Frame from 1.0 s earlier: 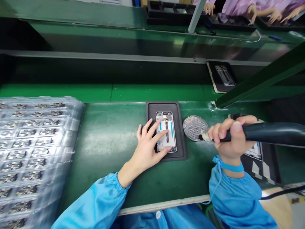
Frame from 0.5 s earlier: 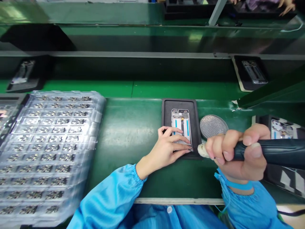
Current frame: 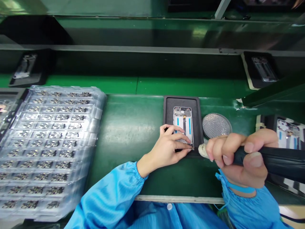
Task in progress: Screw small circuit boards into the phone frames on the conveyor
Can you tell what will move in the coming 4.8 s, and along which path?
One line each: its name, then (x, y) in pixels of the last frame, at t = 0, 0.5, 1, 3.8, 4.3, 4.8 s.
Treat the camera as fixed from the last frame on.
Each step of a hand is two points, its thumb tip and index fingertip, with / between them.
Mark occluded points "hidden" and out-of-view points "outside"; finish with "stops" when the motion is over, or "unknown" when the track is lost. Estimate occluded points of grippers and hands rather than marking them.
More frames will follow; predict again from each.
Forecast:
electric screwdriver: (264, 159) (263, 161) (262, 160) hidden (298, 135) (288, 134)
black tray with short tape strips and phone frame: (289, 145) (289, 145) (289, 145) (271, 175) (183, 154) (179, 150)
left hand: (189, 150)/(191, 152) (189, 150)/(192, 152) (191, 151)/(192, 147) (219, 151)/(213, 150) (155, 151)/(150, 158) (168, 125)/(170, 115)

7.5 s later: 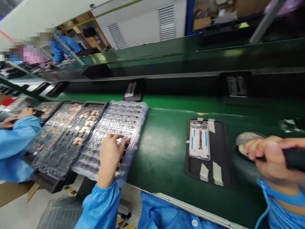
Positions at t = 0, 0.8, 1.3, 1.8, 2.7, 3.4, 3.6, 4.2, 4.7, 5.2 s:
electric screwdriver: hidden outside outside outside outside outside (293, 142) (274, 148) (285, 152) (286, 152)
small circuit board: (122, 141) (202, 153) (202, 154) (203, 154) (218, 151) stops
left hand: (127, 138)/(123, 138) (199, 153)/(200, 156) (197, 152)/(198, 153) (196, 153)/(199, 149) (208, 148)/(212, 150) (211, 149)/(215, 145) (211, 149)/(216, 142) (213, 151)/(219, 146) (217, 157)/(217, 157) (217, 158)/(218, 158)

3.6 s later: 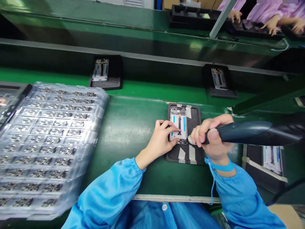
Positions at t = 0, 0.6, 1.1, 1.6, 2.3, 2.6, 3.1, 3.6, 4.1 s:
electric screwdriver: (241, 134) (227, 139) (236, 143) (236, 143) (235, 144) (233, 141) (228, 140) (229, 146) (230, 146)
left hand: (177, 139)/(181, 132) (179, 140)/(183, 136) (181, 145)/(181, 146) (181, 146)/(182, 146) (181, 147)/(183, 144) (179, 141)/(183, 135) (179, 141)/(184, 136) (182, 145)/(182, 145) (183, 146)/(183, 146)
right hand: (213, 131)/(214, 130) (196, 136)/(202, 133) (212, 141)/(212, 139) (214, 141)/(215, 140) (213, 142)/(215, 140) (208, 136)/(212, 135) (203, 136)/(208, 135) (209, 145)/(214, 139) (213, 146)/(216, 142)

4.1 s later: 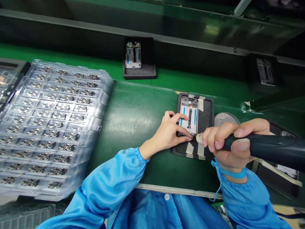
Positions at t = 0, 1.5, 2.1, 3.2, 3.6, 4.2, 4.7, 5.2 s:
electric screwdriver: (260, 147) (259, 139) (253, 139) hidden hidden outside outside outside
black tray with short tape strips and phone frame: (194, 127) (194, 127) (194, 127) (207, 107) (232, 62) stops
black tray with phone frame: (140, 58) (140, 58) (140, 58) (140, 58) (186, 49) (177, 118) (179, 130) (187, 154)
small circuit board: (191, 136) (191, 136) (191, 136) (198, 110) hidden hidden hidden hidden
left hand: (189, 139)/(189, 139) (188, 134)/(193, 125) (184, 132)/(193, 124) (196, 129)/(193, 112) (198, 89)/(194, 76) (167, 140)/(171, 142) (166, 106)/(167, 98) (176, 122)/(179, 119)
right hand: (237, 145)/(239, 140) (233, 135)/(234, 134) (226, 132)/(230, 131) unknown

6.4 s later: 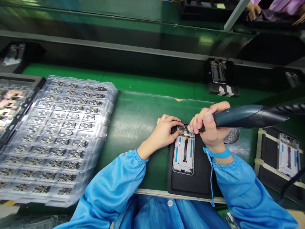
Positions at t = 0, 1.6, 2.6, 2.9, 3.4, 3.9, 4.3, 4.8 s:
electric screwdriver: (236, 118) (237, 140) (278, 142) (276, 142) (273, 140) (268, 138) (271, 138) outside
black tray with phone frame: (192, 162) (192, 162) (192, 162) (192, 162) (192, 162) (192, 162) (192, 162) (193, 133)
small circuit board: hidden (93, 110) (184, 170) (183, 169) (183, 170) (184, 170) (185, 170) (189, 141)
left hand: (179, 130)/(184, 127) (93, 105)/(91, 107) (180, 164)/(179, 168) (179, 166)/(178, 167) (181, 168)/(180, 167) (182, 167)/(180, 168) (180, 167)/(182, 156) (182, 139)/(184, 129)
right hand: (203, 114)/(210, 115) (222, 134)/(232, 134) (232, 127)/(240, 129) (231, 126)/(238, 128) (233, 125)/(240, 127) (232, 125)/(241, 127) (240, 126)/(248, 128) (273, 115)/(276, 120)

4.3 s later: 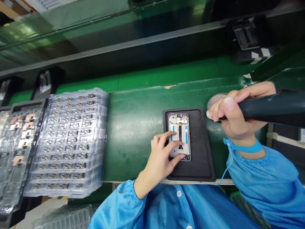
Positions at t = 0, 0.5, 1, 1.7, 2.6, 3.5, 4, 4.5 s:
electric screwdriver: (260, 108) outside outside outside (232, 117) outside hidden hidden
black tray with phone frame: (189, 145) (187, 119) (188, 120) (188, 120) (188, 120) (168, 52) (176, 42) (176, 42)
black tray with two long tape bands and phone frame: (289, 132) (289, 132) (289, 132) (289, 132) (289, 132) (289, 132) outside (203, 135)
small circuit board: (186, 157) (184, 128) (186, 129) (186, 129) (186, 129) hidden hidden hidden
left hand: (181, 155)/(182, 144) (180, 127)/(180, 116) (179, 129)/(181, 116) (183, 126)/(185, 114) (185, 127)/(188, 117) (178, 83)/(178, 71) (279, 165)/(286, 158) (166, 161)/(181, 164)
right hand: (221, 102)/(237, 101) (268, 79)/(279, 84) (281, 73)/(286, 83) (284, 80)/(298, 86) (193, 119)/(204, 117) outside unknown

